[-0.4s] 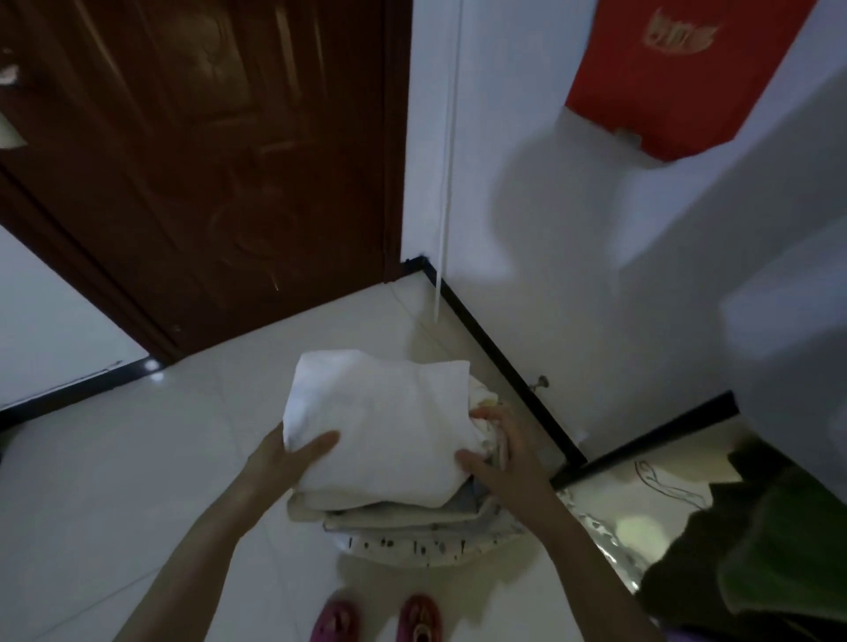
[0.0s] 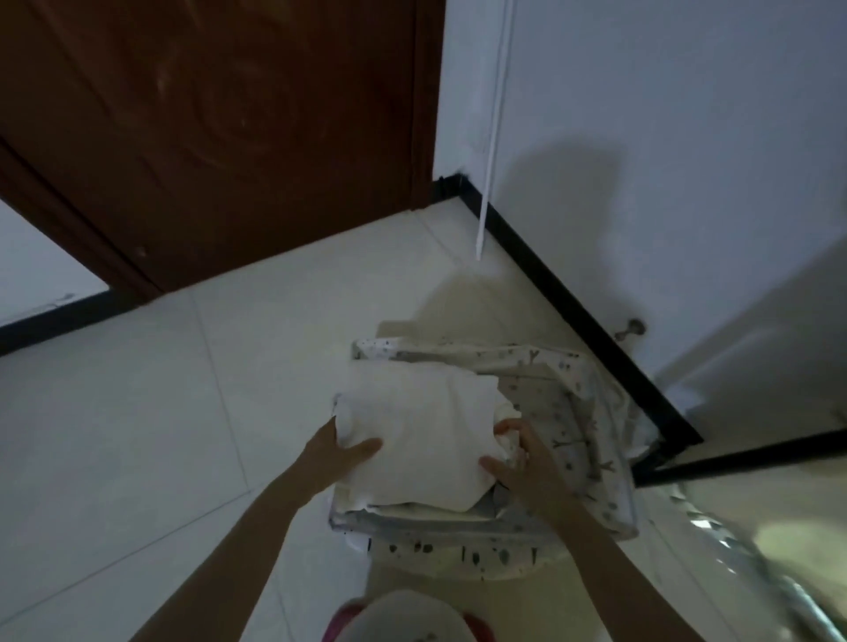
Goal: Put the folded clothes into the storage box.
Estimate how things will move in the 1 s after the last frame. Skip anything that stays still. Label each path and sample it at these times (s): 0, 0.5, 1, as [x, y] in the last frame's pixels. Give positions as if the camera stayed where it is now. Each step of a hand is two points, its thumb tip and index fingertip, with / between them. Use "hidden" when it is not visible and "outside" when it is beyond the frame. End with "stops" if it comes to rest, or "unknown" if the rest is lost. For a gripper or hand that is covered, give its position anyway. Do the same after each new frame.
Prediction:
stack of folded clothes with white top: [421, 437] [417, 488] [418, 493]
left hand: [384, 438]/[360, 416] [393, 504]/[379, 451] [388, 474]/[377, 447]
right hand: [481, 459]/[495, 439] [450, 504]/[456, 479] [460, 500]/[459, 481]

